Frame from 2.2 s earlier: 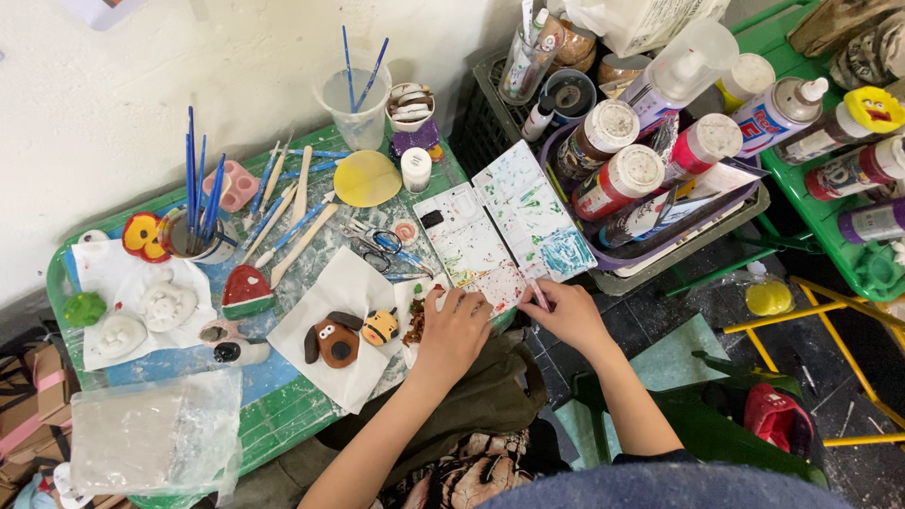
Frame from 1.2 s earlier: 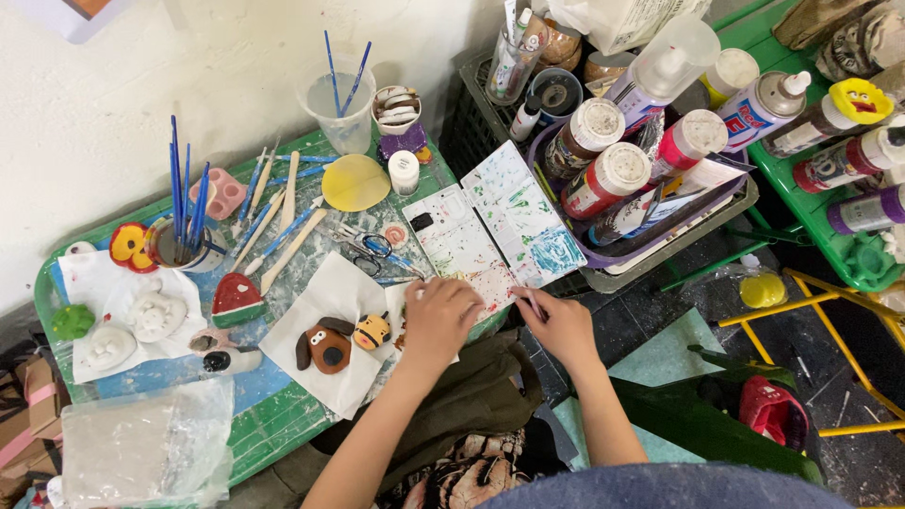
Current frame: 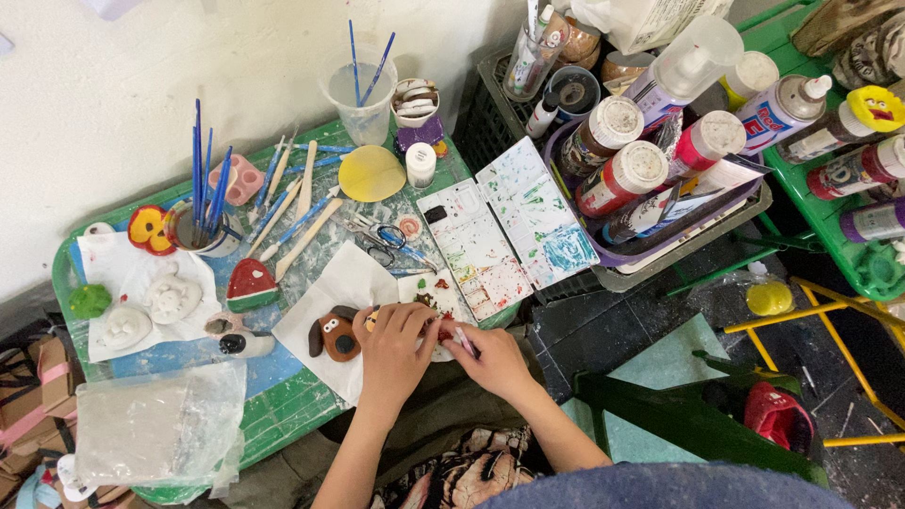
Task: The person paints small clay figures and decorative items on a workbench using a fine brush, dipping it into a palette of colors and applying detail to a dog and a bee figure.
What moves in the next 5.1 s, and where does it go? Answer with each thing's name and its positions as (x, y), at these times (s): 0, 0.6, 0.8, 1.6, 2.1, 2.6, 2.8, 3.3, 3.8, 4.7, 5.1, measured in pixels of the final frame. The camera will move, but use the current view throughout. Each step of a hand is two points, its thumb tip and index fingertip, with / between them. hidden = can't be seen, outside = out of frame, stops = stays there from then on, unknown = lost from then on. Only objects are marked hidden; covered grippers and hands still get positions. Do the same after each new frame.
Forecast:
thin pink-handled craft tool: (464, 341) (525, 306) (526, 303) (549, 277) (521, 302) (529, 299) (507, 323) (543, 304) (527, 289) (568, 297) (567, 295)
left hand: (437, 324)/(431, 319) (476, 341)/(471, 323) (474, 347)/(470, 327) (448, 359)/(444, 342) (483, 363)/(477, 328) (478, 352)/(469, 324) (454, 333)/(450, 326) (446, 331)/(429, 331) (483, 347)/(479, 326) (490, 271)/(502, 246) (487, 270)/(493, 260)
right hand: (453, 342)/(446, 324) (500, 319)/(503, 312) (502, 317)/(504, 314) (532, 281)/(527, 278) (511, 295)/(503, 290) (518, 300)/(509, 298) (495, 325)/(487, 323) (533, 300)/(531, 289) (532, 311)/(514, 297) (559, 289)/(552, 285) (559, 290)/(553, 284)

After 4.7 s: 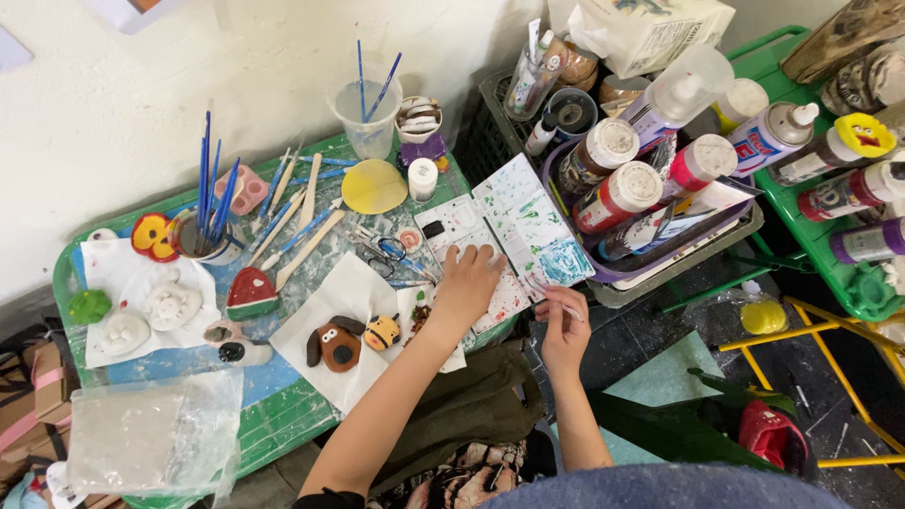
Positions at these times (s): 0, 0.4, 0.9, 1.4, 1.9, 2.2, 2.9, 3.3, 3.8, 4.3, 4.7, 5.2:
thin pink-handled craft tool: (564, 307) (563, 305) (583, 322) (537, 286) (507, 319) (507, 320) (508, 320) (507, 319) (505, 319) (504, 318) (516, 274) (459, 227)
left hand: (487, 280)/(499, 256) (485, 280)/(490, 269) (456, 308)/(451, 300) (460, 347)/(453, 339) (478, 342)/(465, 299) (468, 319)/(461, 302) (457, 290)/(466, 279) (454, 303)/(457, 297) (458, 303)/(451, 298) (456, 301)/(454, 294) (420, 343)/(415, 340) (451, 295)/(438, 265)
right hand: (555, 299)/(548, 295) (555, 300)/(550, 294) (583, 306)/(575, 302) (529, 281)/(534, 274) (495, 313)/(487, 302) (496, 315)/(490, 301) (494, 315)/(490, 301) (495, 314)/(490, 302) (493, 313)/(489, 302) (493, 314)/(489, 301) (519, 266)/(499, 273) (457, 222)/(452, 224)

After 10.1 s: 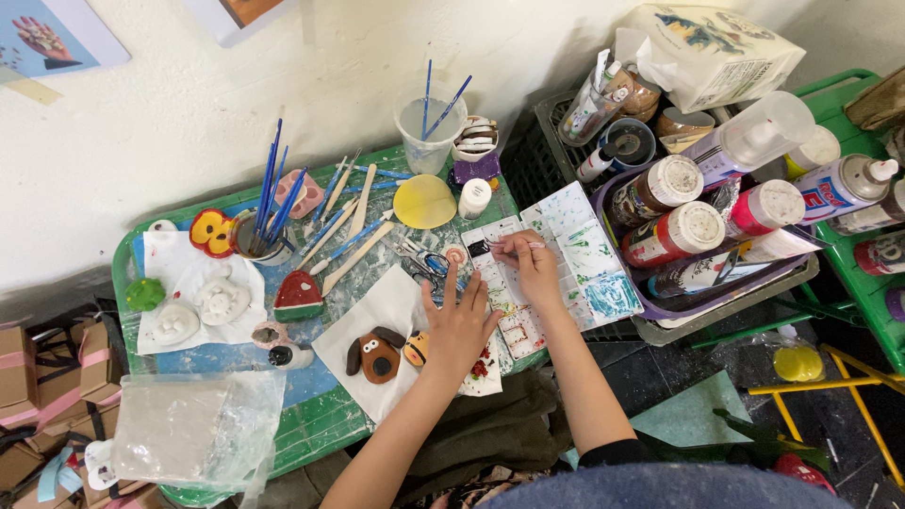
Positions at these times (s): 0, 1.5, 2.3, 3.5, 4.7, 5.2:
thin pink-handled craft tool: (519, 245) (529, 239) (512, 240) (527, 236) (528, 237) (534, 261)
left hand: (499, 311)/(482, 284) (500, 309)/(482, 282) (500, 309)/(482, 283) (480, 285)/(477, 270) (476, 282)/(476, 278) (471, 331)/(465, 332)
right hand: (518, 238)/(507, 248) (519, 238)/(522, 234) (502, 240)/(498, 237) (520, 234)/(521, 232) (526, 234)/(526, 232) (525, 262)/(524, 256)

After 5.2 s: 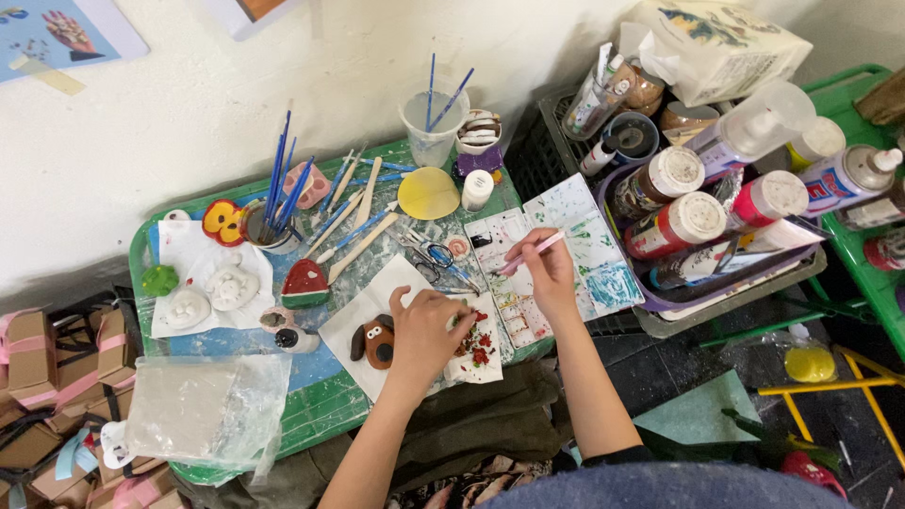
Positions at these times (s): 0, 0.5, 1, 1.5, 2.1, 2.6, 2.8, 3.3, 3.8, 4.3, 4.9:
thin pink-handled craft tool: (534, 250) (523, 321) (524, 320) (521, 325) (493, 385) (497, 372) (492, 380) (547, 363) (557, 259) (555, 227) (552, 228)
left hand: (471, 318)/(465, 318) (463, 335)/(459, 329) (464, 337)/(457, 335) (467, 373)/(445, 348) (461, 368)/(457, 363) (445, 375)/(455, 358) (446, 375)/(455, 355) (452, 372)/(452, 359) (455, 335)/(447, 323) (485, 236)/(489, 238) (478, 236)/(486, 232)
right hand: (526, 251)/(525, 246) (507, 322)/(508, 315) (510, 321)/(511, 314) (511, 325)/(514, 319) (482, 377)/(485, 372) (486, 369)/(486, 364) (485, 374)/(485, 371) (539, 359)/(541, 353) (547, 252)/(545, 246) (561, 221)/(557, 218) (558, 221)/(555, 218)

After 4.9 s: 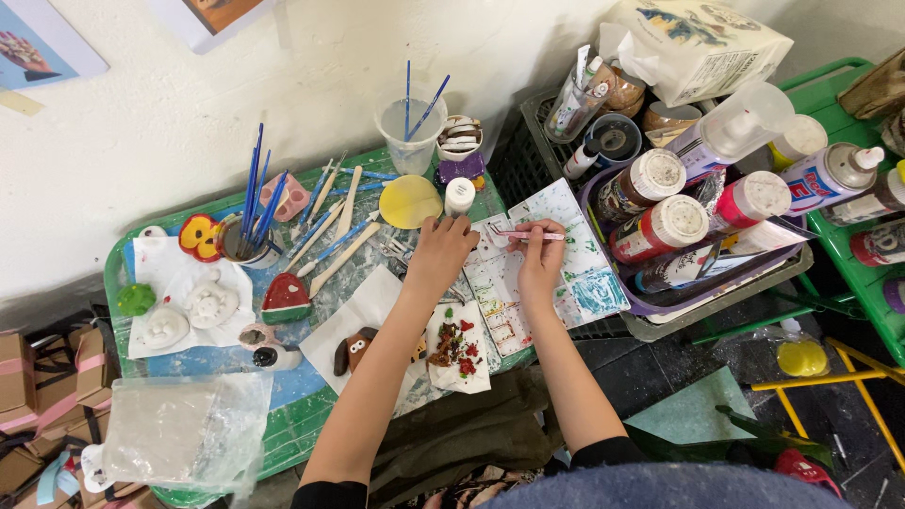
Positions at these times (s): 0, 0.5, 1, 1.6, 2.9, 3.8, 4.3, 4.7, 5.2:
thin pink-handled craft tool: (533, 235) (533, 234) (529, 236) (530, 237) (496, 220) (499, 223) (500, 221) (490, 220) (485, 220)
left hand: (459, 245)/(467, 241) (459, 248)/(464, 245) (449, 238)/(456, 233) (458, 249)/(464, 248) (456, 333)/(451, 331) (488, 334)/(474, 301) (497, 341)/(476, 303) stops
right hand: (538, 228)/(535, 225) (538, 227)/(534, 224) (530, 229)/(527, 227) (534, 229)/(531, 225) (491, 215)/(490, 211) (497, 214)/(494, 214) (496, 215)/(496, 210) (485, 215)/(486, 215) (483, 212)/(479, 214)

